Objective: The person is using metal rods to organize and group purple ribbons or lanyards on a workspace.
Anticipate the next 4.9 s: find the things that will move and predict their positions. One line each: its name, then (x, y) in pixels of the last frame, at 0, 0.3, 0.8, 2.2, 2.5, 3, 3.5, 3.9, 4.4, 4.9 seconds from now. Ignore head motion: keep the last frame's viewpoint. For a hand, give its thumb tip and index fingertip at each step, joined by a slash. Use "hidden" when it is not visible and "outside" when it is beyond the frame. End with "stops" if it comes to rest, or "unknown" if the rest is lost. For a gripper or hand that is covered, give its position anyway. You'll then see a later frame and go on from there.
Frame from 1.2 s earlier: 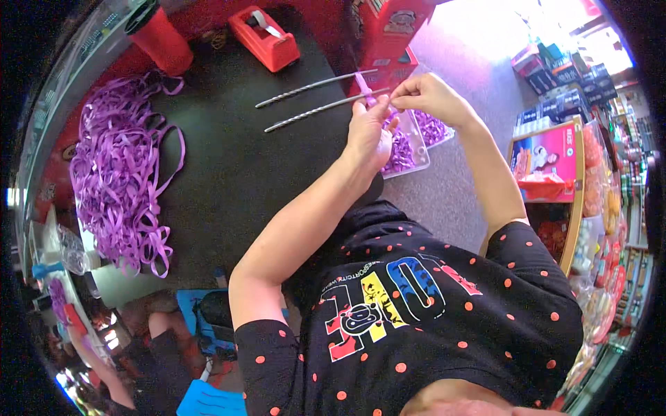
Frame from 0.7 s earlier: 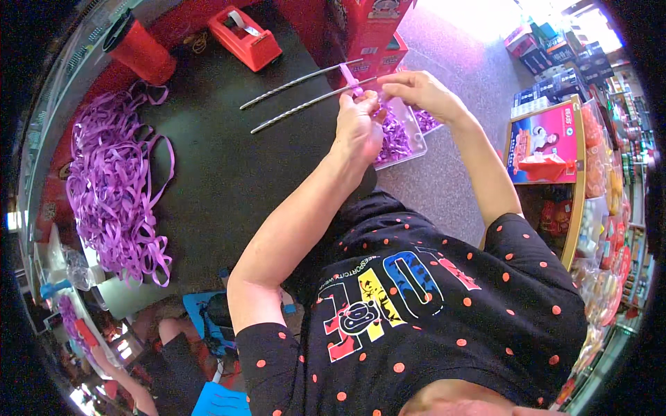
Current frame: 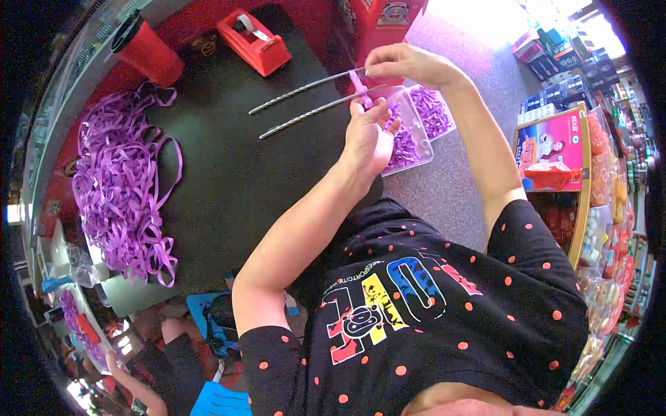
left hand: (387, 101)/(370, 89) (388, 104)/(373, 92) (393, 109)/(372, 90) (394, 117)/(373, 91) (393, 118)/(367, 88) (386, 116)/(371, 91) (387, 117)/(368, 92) (385, 114)/(369, 91) (386, 112)/(373, 92) (392, 104)/(383, 93)
right hand: (373, 71)/(371, 75) (360, 81)/(365, 85) (362, 83)/(376, 82) (365, 78)/(362, 85) (378, 70)/(373, 79) (357, 89)/(350, 94) (358, 98)/(355, 98) (376, 81)/(350, 80) (392, 74)/(370, 67) (362, 73)/(359, 71)

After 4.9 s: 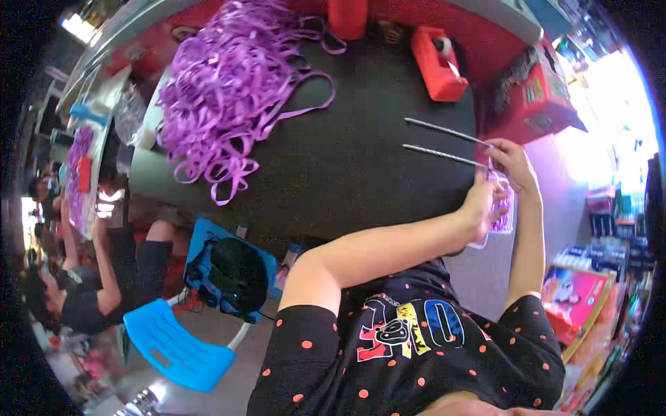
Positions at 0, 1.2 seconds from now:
left hand: (501, 189)/(497, 175) (266, 243)/(272, 247)
right hand: (490, 148)/(486, 144) (379, 6)/outside

